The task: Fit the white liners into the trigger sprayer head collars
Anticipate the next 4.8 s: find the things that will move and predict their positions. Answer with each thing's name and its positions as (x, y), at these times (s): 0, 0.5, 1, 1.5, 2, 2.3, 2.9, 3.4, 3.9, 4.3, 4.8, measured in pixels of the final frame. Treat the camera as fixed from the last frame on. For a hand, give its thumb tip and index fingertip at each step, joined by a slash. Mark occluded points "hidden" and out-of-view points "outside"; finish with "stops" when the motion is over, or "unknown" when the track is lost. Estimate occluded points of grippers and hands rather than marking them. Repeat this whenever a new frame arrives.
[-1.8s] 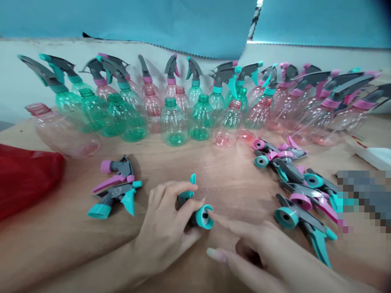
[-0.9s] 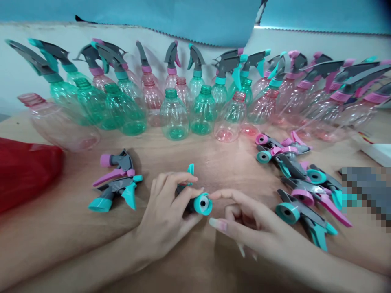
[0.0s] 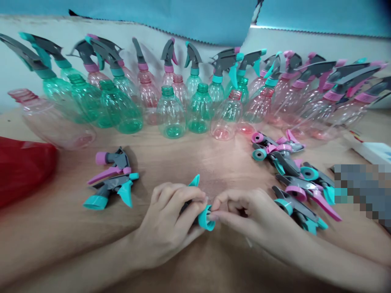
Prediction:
teal and grey trigger sprayer head: (197, 208) (200, 197) (202, 202) (203, 202) (205, 205) (206, 206) (207, 205) (212, 211) stops
white ring liner: (210, 216) (214, 212) (208, 208) (207, 207) (210, 211) (210, 212) (210, 214) (214, 222) stops
left hand: (208, 213)/(206, 206) (208, 205)/(209, 196) (213, 213)/(217, 198) (211, 214)/(216, 198) (212, 218)/(218, 200) (211, 215)/(219, 201) (212, 215)/(216, 207) (218, 223)/(216, 211) (214, 224)/(215, 212) (216, 224)/(214, 215) (217, 226)/(214, 213)
right hand: (208, 215)/(212, 221) (224, 214)/(220, 216) (223, 219)/(214, 217) (219, 217)/(215, 225) (228, 218)/(218, 229) (228, 221)/(225, 234) (217, 217)/(221, 220) (223, 221)/(230, 217) (224, 222)/(234, 216) (229, 232)/(233, 223) (231, 232)/(221, 224)

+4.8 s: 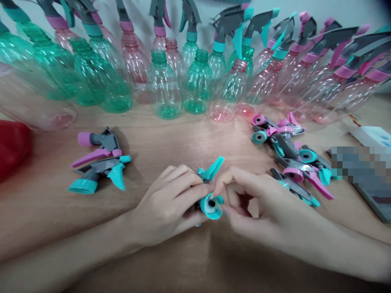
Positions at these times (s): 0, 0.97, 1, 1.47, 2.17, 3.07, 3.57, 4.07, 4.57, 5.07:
teal and grey trigger sprayer head: (208, 195) (209, 197) (209, 197) (208, 196) (176, 198) (144, 165) (129, 149) stops
teal and grey trigger sprayer head: (296, 189) (296, 189) (296, 189) (296, 189) (296, 189) (296, 189) (296, 189) (319, 191) (281, 228) (144, 200)
white ring liner: (211, 204) (213, 208) (213, 208) (214, 209) (166, 226) hidden hidden hidden hidden hidden
white ring liner: (277, 190) (277, 190) (277, 190) (277, 190) (277, 190) (277, 190) (269, 192) (259, 195) (246, 199) (165, 186)
left hand: (214, 207)/(212, 195) (216, 210)/(213, 200) (216, 210)/(212, 200) (217, 210)/(216, 197) (175, 236)/(176, 215) unknown
right hand: (228, 212)/(219, 205) (228, 214)/(232, 228) (227, 215)/(232, 227) (236, 211)/(238, 227) (218, 251)/(200, 256) (188, 239)/(183, 245) (265, 247)/(280, 234) (311, 207)/(301, 191) (248, 218)/(239, 200) (162, 206)/(145, 180)

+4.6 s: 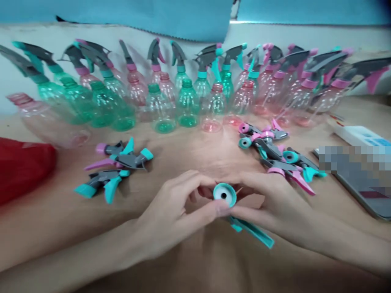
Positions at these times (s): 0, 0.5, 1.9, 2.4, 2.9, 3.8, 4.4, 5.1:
teal and grey trigger sprayer head: (233, 208) (156, 192) (168, 243) (162, 230) (173, 226) (164, 213) (172, 212) (161, 214)
white ring liner: (224, 195) (143, 190) (160, 238) (154, 223) (156, 216) (161, 205) (151, 197) (145, 205)
left hand: (223, 205)/(222, 197) (161, 200)/(161, 190) (160, 244)/(174, 228) (157, 230)/(168, 216) (156, 225)/(162, 220) (160, 217)/(161, 209) (165, 216)/(165, 214) (160, 217)/(157, 219)
right hand: (222, 208)/(215, 195) (152, 201)/(140, 181) (187, 248)/(177, 264) (182, 233)/(164, 240) (201, 212)/(192, 215) (180, 216)/(175, 232) (170, 193)/(168, 212) (165, 208)/(157, 220)

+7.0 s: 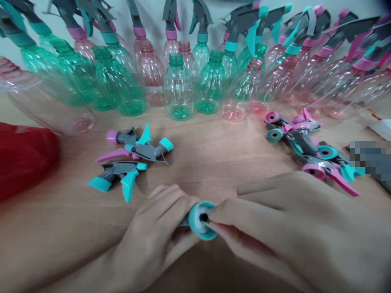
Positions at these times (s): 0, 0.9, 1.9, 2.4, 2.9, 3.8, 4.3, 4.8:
teal and grey trigger sprayer head: (198, 221) (202, 236) (130, 159) (136, 151) stops
pink and grey trigger sprayer head: (326, 171) (326, 171) (346, 176) (340, 170) (381, 189) (234, 213) stops
white ring liner: (203, 218) (208, 241) (141, 158) hidden hidden hidden hidden hidden
white ring liner: (313, 171) (313, 171) (324, 174) (326, 168) (374, 175) (227, 194) stops
left hand: (207, 223)/(202, 220) (212, 231)/(209, 227) (134, 179)/(142, 142) (306, 189)/(310, 184) (343, 188)/(353, 164) (245, 207)/(226, 194) (241, 203)/(227, 193) (238, 200)/(225, 197)
right hand: (225, 227)/(231, 236) (232, 238)/(221, 253) (331, 182)/(313, 165) (318, 175)/(304, 166) (372, 194)/(360, 182) (243, 199)/(241, 207) (249, 208)/(262, 229) (239, 198)/(248, 212)

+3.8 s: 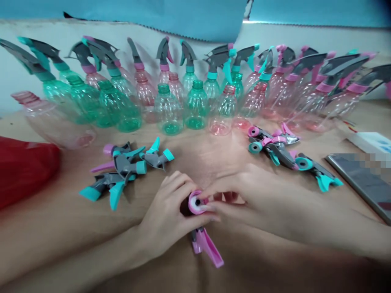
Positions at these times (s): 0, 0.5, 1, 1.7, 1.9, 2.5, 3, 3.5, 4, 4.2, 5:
pink and grey trigger sprayer head: (200, 220) (199, 219) (199, 217) (199, 223) (198, 217) (204, 222) (190, 200) (190, 196) (190, 193) (190, 196) (192, 200)
white ring liner: (197, 203) (197, 204) (197, 203) (193, 213) (201, 202) (201, 212) (193, 201) (192, 196) (193, 193) (195, 197) (195, 200)
left hand: (218, 217)/(203, 204) (214, 213)/(204, 203) (213, 209)/(201, 207) (213, 214)/(204, 210) (218, 229)/(213, 199) (212, 228)/(212, 206) (203, 205)/(198, 191) (201, 200)/(196, 191) (199, 196)/(197, 187) (199, 198)/(198, 189) (196, 197)/(197, 192)
right hand: (212, 208)/(211, 216) (215, 216)/(227, 236) (207, 207)/(216, 221) unknown

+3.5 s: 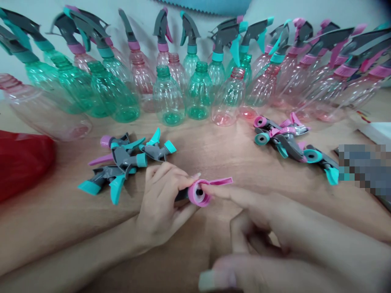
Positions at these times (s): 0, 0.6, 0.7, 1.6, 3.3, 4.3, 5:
pink and grey trigger sprayer head: (197, 193) (197, 191) (198, 194) (199, 196) (200, 206) (200, 207) (200, 211)
white ring liner: (199, 193) (201, 190) (203, 194) (202, 196) hidden (204, 206) (201, 212)
left hand: (206, 195)/(202, 185) (204, 191)/(202, 182) (204, 192)/(204, 183) (201, 192)/(202, 187) (215, 225)/(209, 196) (219, 218)/(207, 201) (215, 217)/(207, 205)
right hand: (217, 266)/(203, 234) (212, 227)/(237, 231) (210, 252)/(229, 235) (200, 241)/(208, 214) unknown

